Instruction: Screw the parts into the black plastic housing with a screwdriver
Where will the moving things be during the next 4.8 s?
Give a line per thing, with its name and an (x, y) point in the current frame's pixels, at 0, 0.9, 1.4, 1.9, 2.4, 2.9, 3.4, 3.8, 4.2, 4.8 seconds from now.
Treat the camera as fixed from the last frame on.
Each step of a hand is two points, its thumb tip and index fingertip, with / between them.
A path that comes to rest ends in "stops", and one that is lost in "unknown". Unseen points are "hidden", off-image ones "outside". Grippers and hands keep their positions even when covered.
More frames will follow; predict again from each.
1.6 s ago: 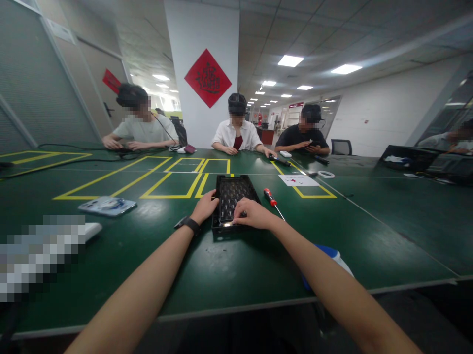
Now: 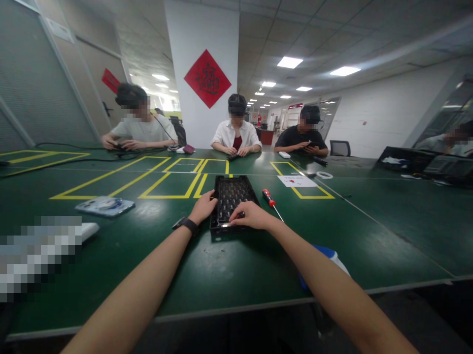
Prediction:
left hand: (215, 200)/(217, 191) (214, 198)/(216, 190) (217, 201)/(219, 189) (215, 200)/(223, 199) (216, 201)/(223, 201) (216, 201)/(220, 201) (219, 200)/(218, 200) (222, 203)/(220, 203) (224, 200)/(222, 203) (236, 194)/(236, 198)
right hand: (232, 224)/(230, 222) (232, 221)/(230, 220) (231, 222)/(230, 219) (231, 222)/(230, 220) (231, 223)/(230, 219) (232, 223)/(230, 220) (231, 217)/(232, 219) (232, 208)/(233, 215) (233, 205)/(233, 214) (236, 202)/(237, 197)

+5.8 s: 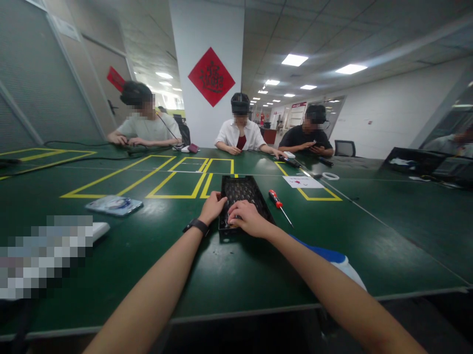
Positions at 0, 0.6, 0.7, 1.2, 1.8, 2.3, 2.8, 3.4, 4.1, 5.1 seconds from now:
red and black screwdriver: (279, 204) (279, 204) (279, 204) (279, 204) (279, 204) (279, 203) (280, 202) (263, 188) stops
left hand: (226, 198)/(222, 195) (226, 198)/(222, 195) (226, 198)/(222, 195) (225, 198)/(223, 195) (224, 198)/(222, 195) (225, 197)/(223, 194) (221, 201)/(222, 198) (230, 202)/(231, 200) (243, 213)/(241, 211) (242, 212)/(242, 213)
right hand: (230, 222)/(231, 223) (230, 221)/(230, 223) (230, 220)/(230, 221) (249, 202)/(244, 204) (235, 218)/(231, 224) (256, 199)/(254, 199) (277, 197)/(279, 201) (259, 188)/(259, 189) (256, 191)/(253, 189) (255, 193)/(248, 191)

